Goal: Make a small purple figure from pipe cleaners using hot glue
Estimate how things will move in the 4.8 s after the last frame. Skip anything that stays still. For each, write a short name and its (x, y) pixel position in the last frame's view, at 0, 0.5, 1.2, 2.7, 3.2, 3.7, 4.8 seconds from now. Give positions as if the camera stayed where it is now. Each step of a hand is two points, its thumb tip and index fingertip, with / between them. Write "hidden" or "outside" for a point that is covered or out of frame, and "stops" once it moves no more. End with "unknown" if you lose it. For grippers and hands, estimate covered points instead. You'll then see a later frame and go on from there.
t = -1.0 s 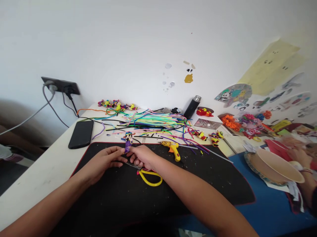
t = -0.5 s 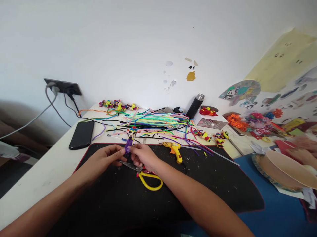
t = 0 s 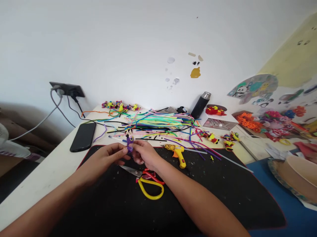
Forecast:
purple pipe cleaner figure: (130, 143) (142, 133) (140, 134) (137, 138) (137, 139) (137, 139) (133, 143)
small purple and yellow pipe cleaner arm piece: hidden (128, 129) (133, 135) (130, 141) (131, 141) (131, 142) hidden
left hand: (132, 149)/(132, 155) (130, 130)/(126, 136) (133, 137)/(130, 139) (133, 143)/(129, 141) (133, 143)/(130, 142) (133, 144)/(130, 143) (129, 140)/(129, 144)
right hand: (128, 144)/(130, 147) (141, 140)/(142, 143) (140, 142)/(143, 145) (136, 146)/(139, 148) (136, 147)/(140, 148) (136, 147)/(140, 149) (136, 152)/(135, 153)

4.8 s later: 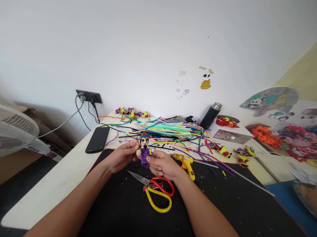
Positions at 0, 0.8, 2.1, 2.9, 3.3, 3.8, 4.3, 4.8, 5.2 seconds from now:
purple pipe cleaner figure: (144, 149) (143, 149) (145, 145) (145, 145) (145, 145) (149, 141) stops
left hand: (140, 146)/(139, 150) (140, 146)/(142, 144) (142, 146)/(143, 146) (142, 146)/(145, 146) (142, 144)/(146, 144) (143, 147)/(141, 143) (145, 150)/(145, 144) stops
right hand: (146, 158)/(144, 159) (146, 154)/(146, 158) (147, 151)/(146, 154) (146, 152)/(146, 156) (146, 152)/(146, 156) (150, 147)/(149, 152) (148, 149)/(149, 154) stops

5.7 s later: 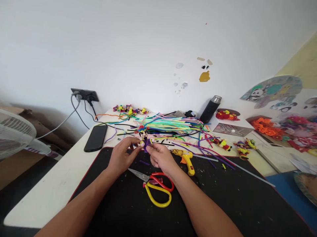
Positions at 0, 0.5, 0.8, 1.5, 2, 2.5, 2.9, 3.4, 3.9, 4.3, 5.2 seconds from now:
left hand: (141, 146)/(141, 144) (141, 145)/(141, 143) (141, 145)/(141, 143) (139, 140)/(141, 143) (140, 141)/(140, 143) (139, 138)/(137, 141) (136, 138)/(140, 140) (135, 137)/(141, 140) (144, 144)/(143, 143) (146, 144)/(144, 142) (139, 142)/(142, 144)

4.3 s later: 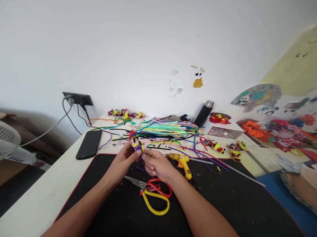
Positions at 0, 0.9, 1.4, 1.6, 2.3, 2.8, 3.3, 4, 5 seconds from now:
left hand: (143, 149)/(142, 148) (136, 148)/(139, 150) (138, 147)/(140, 149) (138, 147)/(140, 149) (139, 148)/(140, 149) (139, 148)/(140, 149) (140, 148)/(141, 149) (138, 148)/(140, 150) (146, 153)/(143, 151)

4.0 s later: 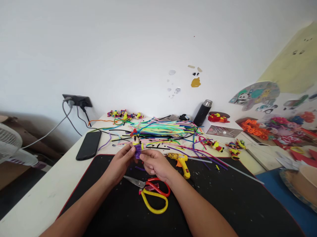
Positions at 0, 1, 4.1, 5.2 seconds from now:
purple pipe cleaner figure: (137, 145) (139, 144) (140, 140) (145, 137)
left hand: (136, 147)/(139, 150) (143, 152)/(141, 151) (127, 145)/(132, 132) (147, 145)/(142, 137)
right hand: (139, 156)/(137, 155) (140, 152)/(143, 153) (141, 150)/(145, 151) (145, 146)/(148, 147)

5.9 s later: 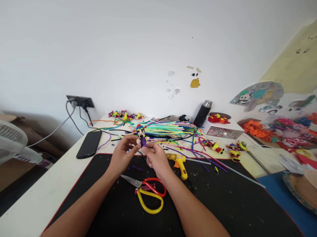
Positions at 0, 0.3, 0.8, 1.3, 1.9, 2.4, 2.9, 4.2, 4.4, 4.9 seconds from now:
left hand: (141, 144)/(138, 139) (141, 145)/(138, 140) (140, 144)/(138, 141) (140, 144)/(138, 140) (143, 145)/(139, 140) (143, 147)/(143, 147) (139, 143)/(138, 145) (144, 148)/(144, 148) stops
right hand: (141, 146)/(146, 147) (142, 147)/(145, 148) (141, 146)/(146, 148) (141, 146)/(145, 148) (143, 145)/(146, 147) (142, 146)/(145, 147) (145, 143)/(145, 147) stops

